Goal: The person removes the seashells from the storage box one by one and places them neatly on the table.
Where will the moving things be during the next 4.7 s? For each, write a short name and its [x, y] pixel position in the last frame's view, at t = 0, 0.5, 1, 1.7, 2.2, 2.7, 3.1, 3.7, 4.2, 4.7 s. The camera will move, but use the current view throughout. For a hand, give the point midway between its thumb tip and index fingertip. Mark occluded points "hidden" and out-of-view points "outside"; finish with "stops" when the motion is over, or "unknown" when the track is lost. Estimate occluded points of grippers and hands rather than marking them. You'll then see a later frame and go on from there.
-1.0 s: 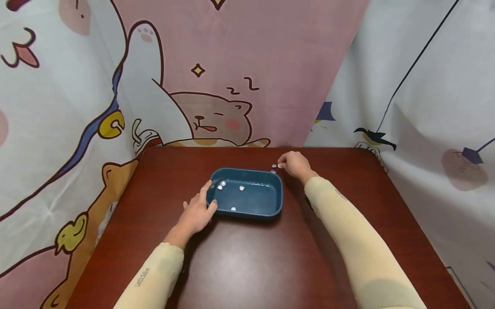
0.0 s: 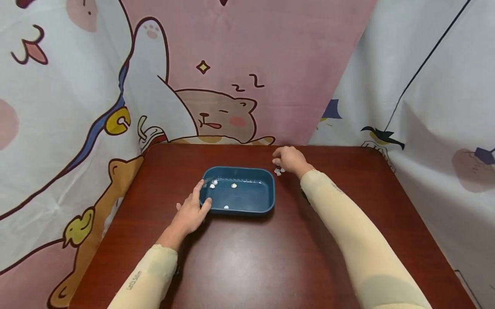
small purplish white seashell: [282, 170] hidden hidden [296, 178] stops
small white seashell: [234, 185] [234, 185] [234, 185] [234, 185] [234, 185] [234, 185] hidden hidden hidden [302, 175]
right hand: [281, 158] [279, 167] [283, 175] [301, 171] [287, 161] [236, 175] [234, 189] [233, 193] [295, 166] [305, 175]

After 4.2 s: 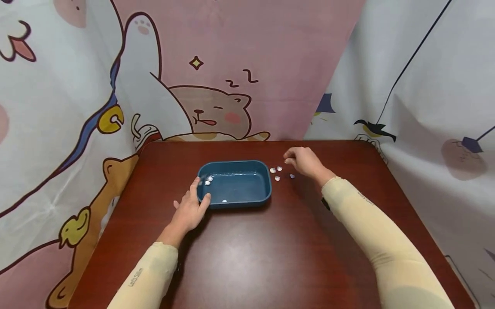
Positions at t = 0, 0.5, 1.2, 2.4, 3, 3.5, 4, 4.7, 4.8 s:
right hand: [290, 161] [301, 169] [297, 161] [207, 169] [219, 166] [218, 170] [221, 179] [225, 170] [224, 172]

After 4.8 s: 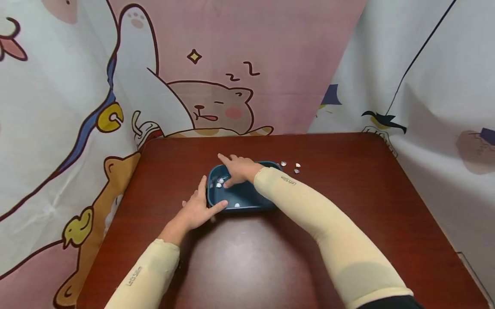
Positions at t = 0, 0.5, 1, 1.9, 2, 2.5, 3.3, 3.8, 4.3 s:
right hand: [226, 170] [226, 174] [229, 186] [235, 178] [228, 178] [226, 189] [237, 181] [262, 161] [252, 164]

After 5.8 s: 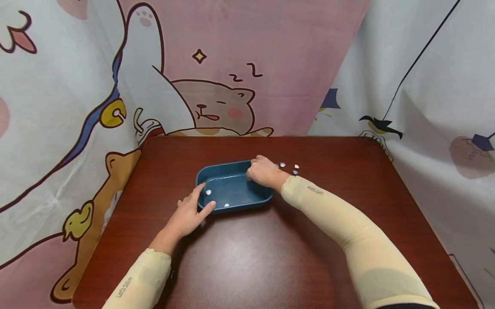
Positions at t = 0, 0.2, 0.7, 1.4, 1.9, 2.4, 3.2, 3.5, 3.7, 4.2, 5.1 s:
right hand: [257, 177] [259, 177] [250, 167] [208, 196] [210, 205] [218, 201] [222, 157] [226, 162] [228, 164] [227, 169] [234, 176]

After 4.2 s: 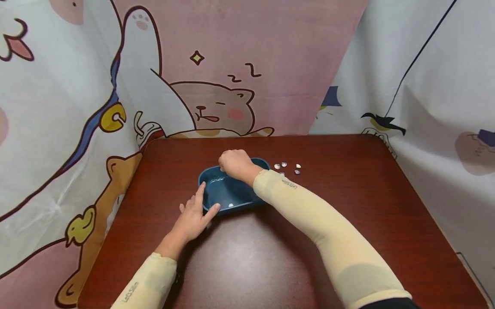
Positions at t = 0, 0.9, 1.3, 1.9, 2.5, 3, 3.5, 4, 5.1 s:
small white seashell: [230, 205] [230, 205] [230, 205] hidden hidden hidden hidden hidden [233, 192]
right hand: [228, 170] [235, 177] [232, 181] [223, 204] [223, 208] [224, 207] [230, 208] [232, 210] [235, 192]

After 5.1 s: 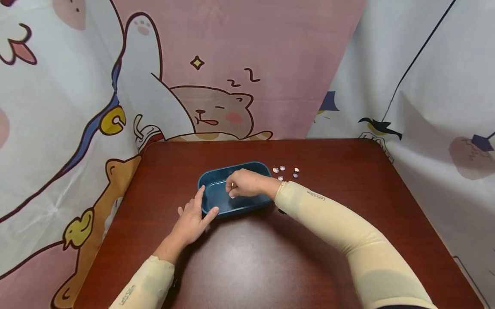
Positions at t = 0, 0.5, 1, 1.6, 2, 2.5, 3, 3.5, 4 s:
right hand: [233, 195] [239, 196] [240, 201] [228, 183] [220, 178] [216, 168] [223, 164] [230, 165] unknown

